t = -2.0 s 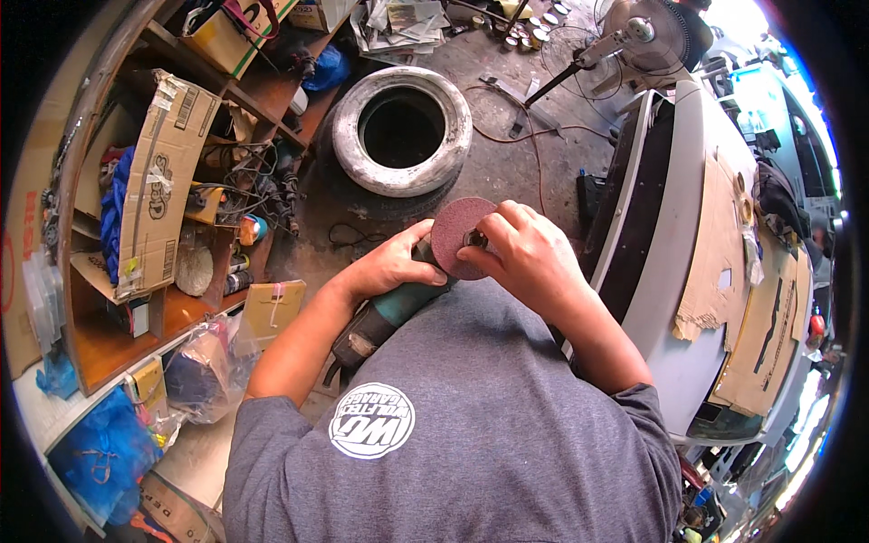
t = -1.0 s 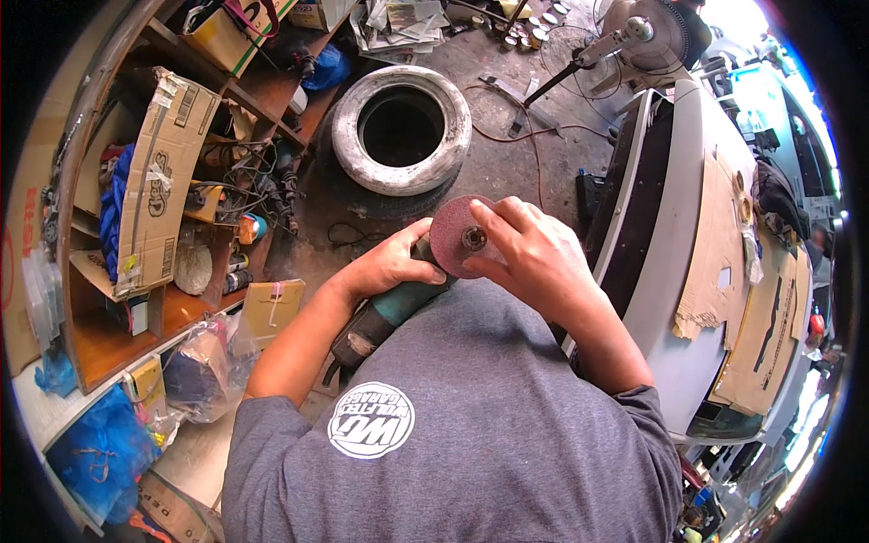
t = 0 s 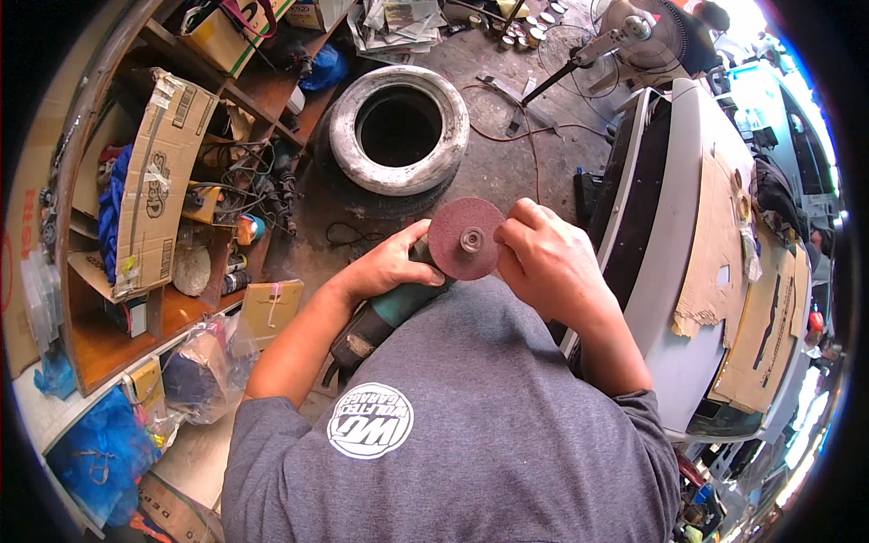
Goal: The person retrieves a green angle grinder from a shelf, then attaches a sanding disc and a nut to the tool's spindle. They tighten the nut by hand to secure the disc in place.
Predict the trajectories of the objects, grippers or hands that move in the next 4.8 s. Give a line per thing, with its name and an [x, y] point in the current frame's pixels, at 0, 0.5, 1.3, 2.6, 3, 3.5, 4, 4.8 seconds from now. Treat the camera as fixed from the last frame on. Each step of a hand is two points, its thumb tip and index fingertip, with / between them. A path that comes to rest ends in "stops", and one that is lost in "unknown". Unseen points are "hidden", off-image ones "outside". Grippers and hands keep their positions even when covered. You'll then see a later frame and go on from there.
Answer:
maroon sanding disc: [467, 239] [468, 238] [467, 237] [467, 237] [467, 235] [458, 235] [448, 235] hidden
left hand: [441, 282]/[455, 229] [442, 281]/[456, 226] [443, 280]/[455, 226] [445, 280]/[455, 227] [443, 280]/[454, 227] [444, 292]/[466, 238] [447, 274]/[451, 213] [450, 270]/[461, 246]
right hand: [505, 253]/[497, 229] [506, 250]/[490, 231] [503, 251]/[490, 228] [481, 254]/[484, 226] [482, 255]/[472, 231] [468, 308]/[420, 259] [431, 261]/[425, 202] [428, 298]/[406, 253]

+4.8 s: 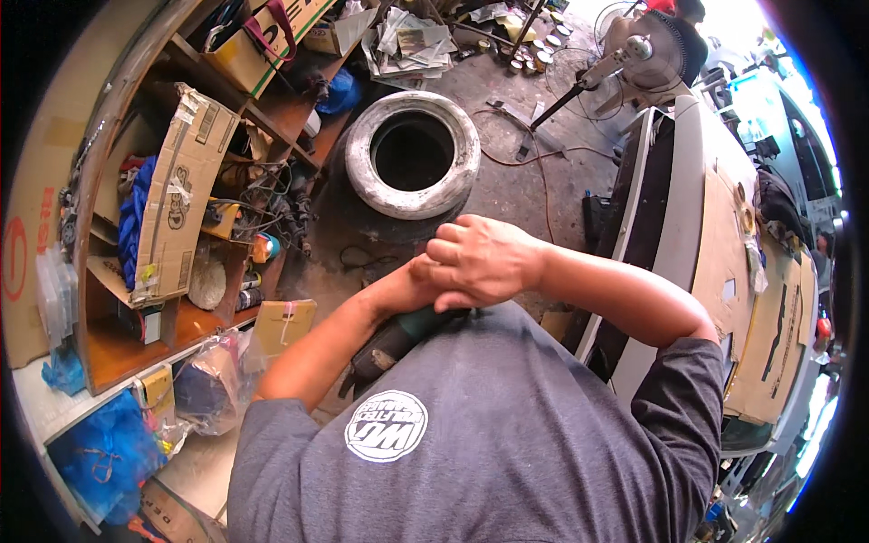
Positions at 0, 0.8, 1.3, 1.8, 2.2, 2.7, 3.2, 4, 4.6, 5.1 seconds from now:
green angle grinder: [417, 323] [414, 318] [402, 318] [363, 225] [350, 237] [329, 219] [288, 292] [295, 322] [314, 311] [321, 311]
maroon sanding disc: hidden [472, 272] [457, 253] [459, 224] [420, 223] [390, 188] [351, 217] [351, 255] [355, 240] [357, 240]
small metal lock nut: hidden hidden [468, 256] hidden hidden hidden [355, 219] [354, 258] hidden hidden
left hand: [463, 290]/[474, 268] [460, 304]/[480, 261] [445, 296]/[452, 244] [382, 236]/[402, 163] [353, 243]/[371, 177] [345, 227]/[342, 151] [317, 264]/[328, 201] [322, 295]/[338, 248] [329, 284]/[350, 242] [334, 280]/[352, 243]
right hand: [444, 315]/[423, 272] [484, 315]/[445, 270] [452, 263]/[458, 204] [341, 276]/[330, 238] [321, 282]/[311, 265] [310, 276]/[302, 262] [357, 255]/[364, 256] [371, 228]/[373, 235] [331, 255]/[349, 236] [344, 254]/[350, 244]

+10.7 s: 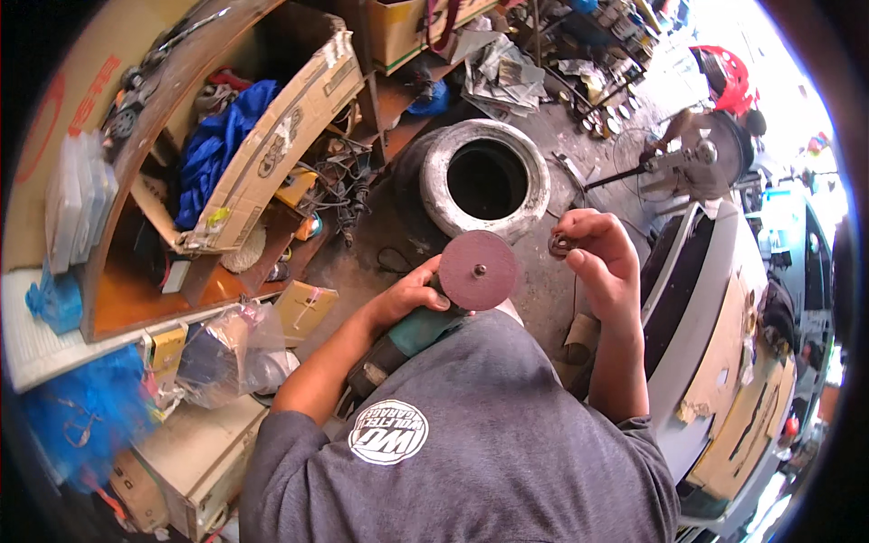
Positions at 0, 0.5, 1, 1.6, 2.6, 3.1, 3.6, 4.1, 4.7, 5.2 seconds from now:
maroon sanding disc: [478, 270] [469, 281] [481, 287] [483, 290] [474, 284] [472, 281] [478, 284] stops
small metal lock nut: [561, 244] [562, 266] hidden hidden hidden [535, 294] hidden hidden hidden hidden
left hand: [440, 307]/[467, 259] [439, 323]/[456, 264] [452, 319]/[463, 266] [456, 318]/[466, 270] [444, 322]/[462, 265] [439, 319]/[460, 260] [442, 322]/[466, 261] stops
right hand: [565, 260]/[564, 236] [577, 269]/[567, 258] [524, 280]/[512, 276] [516, 286]/[511, 287] [529, 281]/[518, 285] [540, 293]/[538, 284] [534, 268]/[521, 272] [512, 275]/[511, 286] [520, 269]/[511, 279] [513, 275]/[510, 285]

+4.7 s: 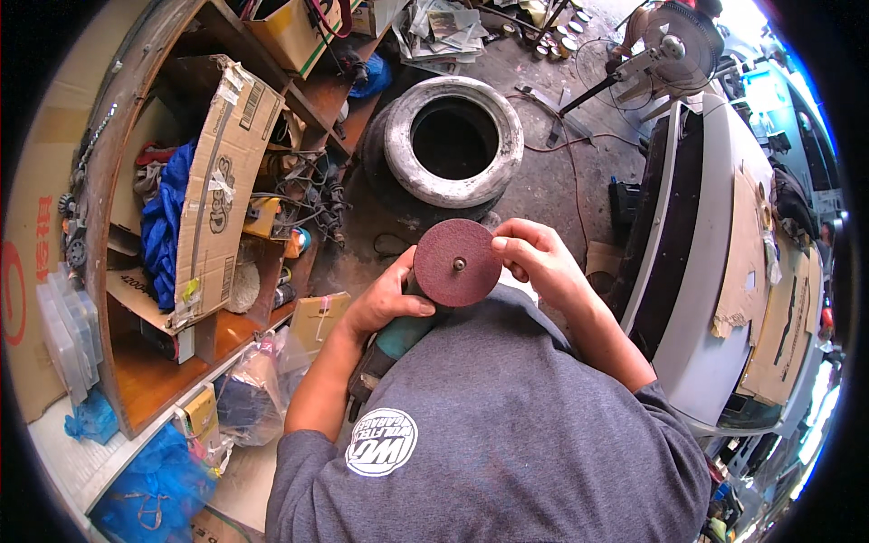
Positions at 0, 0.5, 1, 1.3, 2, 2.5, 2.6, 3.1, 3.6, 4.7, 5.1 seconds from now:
small metal lock nut: hidden hidden hidden hidden hidden hidden hidden hidden hidden [542, 236] [505, 254]
right hand: [492, 243]/[488, 254] [487, 251]/[489, 260] [487, 252]/[489, 260] [489, 253]/[490, 261] [491, 253]/[491, 261] [491, 253]/[490, 262] [491, 253]/[491, 262] [491, 252]/[491, 261] [490, 249]/[490, 261] [561, 244]/[541, 214] [511, 268]/[521, 252]

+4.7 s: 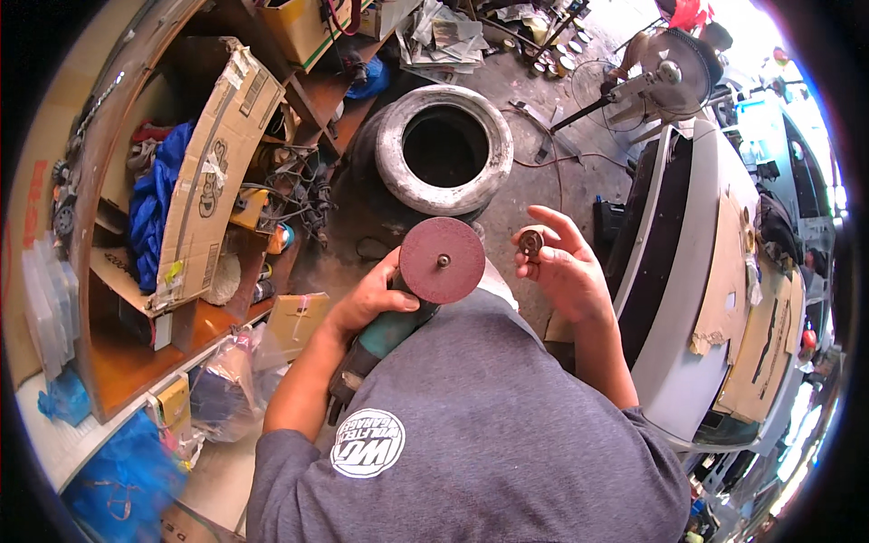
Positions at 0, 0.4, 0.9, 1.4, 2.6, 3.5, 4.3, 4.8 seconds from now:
small metal lock nut: [530, 242] [493, 256] [497, 241] [456, 261] [454, 265] stops
left hand: [412, 306]/[427, 243] [419, 304]/[434, 245] [421, 303]/[437, 246] [425, 307]/[441, 244] [432, 308]/[443, 256] stops
right hand: [547, 249]/[529, 220] [498, 269]/[508, 254] [507, 254]/[495, 222] [471, 278]/[453, 250] [464, 288]/[475, 255] [484, 270]/[471, 253] [486, 273]/[480, 258] [485, 275]/[470, 257]

